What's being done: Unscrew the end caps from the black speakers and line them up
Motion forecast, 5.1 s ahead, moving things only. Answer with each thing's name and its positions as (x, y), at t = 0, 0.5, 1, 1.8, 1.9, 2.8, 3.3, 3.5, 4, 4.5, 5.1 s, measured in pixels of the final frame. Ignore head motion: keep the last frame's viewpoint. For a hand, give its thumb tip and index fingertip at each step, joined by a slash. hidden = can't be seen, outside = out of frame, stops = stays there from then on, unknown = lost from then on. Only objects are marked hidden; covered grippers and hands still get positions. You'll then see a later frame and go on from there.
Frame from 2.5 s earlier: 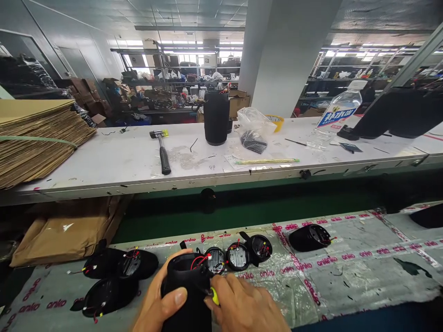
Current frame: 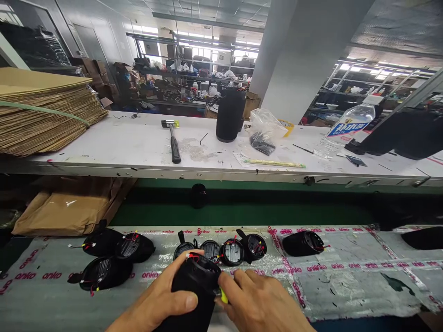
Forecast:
left hand: (193, 295)/(207, 256) (199, 297)/(202, 254) (191, 293)/(200, 255) (194, 296)/(198, 253) (198, 301)/(196, 252) (193, 298)/(198, 254) (200, 290)/(200, 251) (200, 293)/(199, 252) (200, 291)/(198, 252) (204, 291)/(199, 253) (204, 289)/(199, 253)
right hand: (221, 297)/(225, 288) (233, 294)/(226, 294) (222, 291)/(221, 287) (217, 297)/(221, 294) (221, 297)/(222, 296) (219, 296)/(220, 293) (221, 296)/(221, 292) (220, 297)/(220, 293) (221, 297)/(221, 291) (224, 299)/(223, 289) (230, 300)/(223, 291)

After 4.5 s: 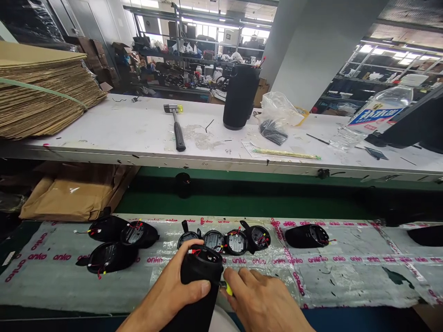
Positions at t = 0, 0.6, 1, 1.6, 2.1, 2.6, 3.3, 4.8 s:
yellow and black screwdriver: (228, 290) (228, 291) (229, 294) (228, 296) (227, 294) (226, 298) (220, 289) (236, 285)
right hand: (228, 289)/(227, 281) (234, 290)/(227, 283) (235, 291)/(230, 288) (239, 292)/(230, 286) (250, 295)/(233, 283) (251, 300)/(233, 281) (229, 291)/(225, 288) (255, 283)/(239, 270)

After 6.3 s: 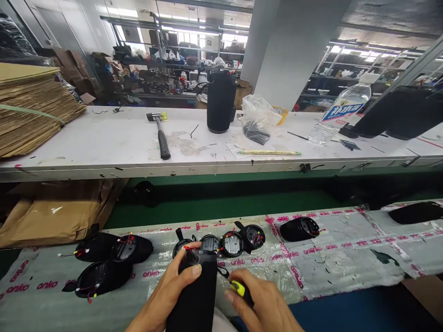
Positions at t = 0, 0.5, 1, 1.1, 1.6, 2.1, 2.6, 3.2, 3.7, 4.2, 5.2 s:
black cylindrical speaker: (195, 291) (203, 272) (197, 283) (196, 287) (196, 291) (198, 296) (200, 290) (199, 294) (199, 292) (194, 294) (198, 295)
yellow and black screwdriver: (240, 290) (237, 287) (233, 284) (228, 283) (229, 292) (230, 297) (233, 286) (229, 295) (229, 279) (224, 288) (223, 285)
left hand: (200, 261)/(199, 243) (189, 251)/(202, 237) (192, 272)/(198, 243) (192, 278)/(200, 246) (198, 293)/(200, 249) (205, 298)/(205, 253) (203, 285)/(203, 246) (210, 294)/(200, 248) (203, 286)/(201, 247) (198, 283)/(200, 253) (206, 285)/(201, 253)

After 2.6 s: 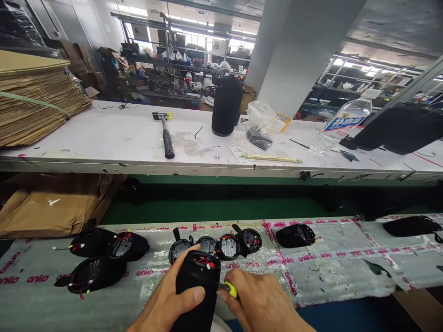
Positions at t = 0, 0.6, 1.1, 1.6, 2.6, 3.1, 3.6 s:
black cylindrical speaker: (197, 291) (196, 295) (197, 293) (191, 295) (195, 296) (189, 286) (184, 283)
yellow and black screwdriver: (230, 290) (226, 298) (226, 282) (221, 291) (220, 288) (232, 265) (232, 268)
left hand: (201, 286)/(201, 248) (207, 296)/(198, 250) (201, 287)/(200, 249) (196, 285)/(198, 254) (203, 287)/(198, 254) (192, 267)/(195, 252) (183, 239)/(189, 241)
right hand: (223, 290)/(228, 289) (223, 297)/(227, 297) (221, 283)/(221, 284) (222, 292)/(220, 293) (226, 302)/(227, 308) (229, 266)/(226, 272) (220, 269)/(220, 265)

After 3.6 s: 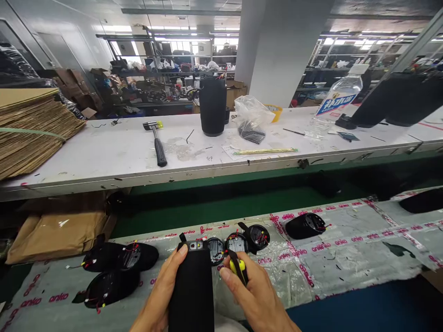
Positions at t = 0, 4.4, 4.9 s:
black cylindrical speaker: (192, 288) (280, 236) (280, 236)
black cylindrical speaker: hidden (207, 259) (201, 271)
left hand: (186, 244)/(194, 244) (194, 238)/(211, 233) (195, 250)/(198, 237)

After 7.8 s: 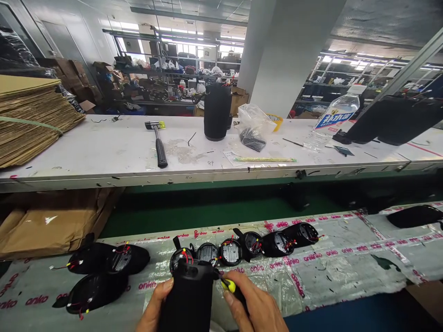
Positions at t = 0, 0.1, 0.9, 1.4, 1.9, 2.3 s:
black cylindrical speaker: (188, 298) (191, 300) (194, 307) (196, 309) (193, 306) (192, 308)
yellow and black screwdriver: hidden (231, 291) (224, 297) (224, 299) (220, 293) (221, 297)
left hand: (180, 274)/(195, 280) (184, 274)/(195, 279) (194, 298)/(200, 264) (198, 303)/(196, 263) (195, 301)/(200, 261) (200, 307)/(190, 261)

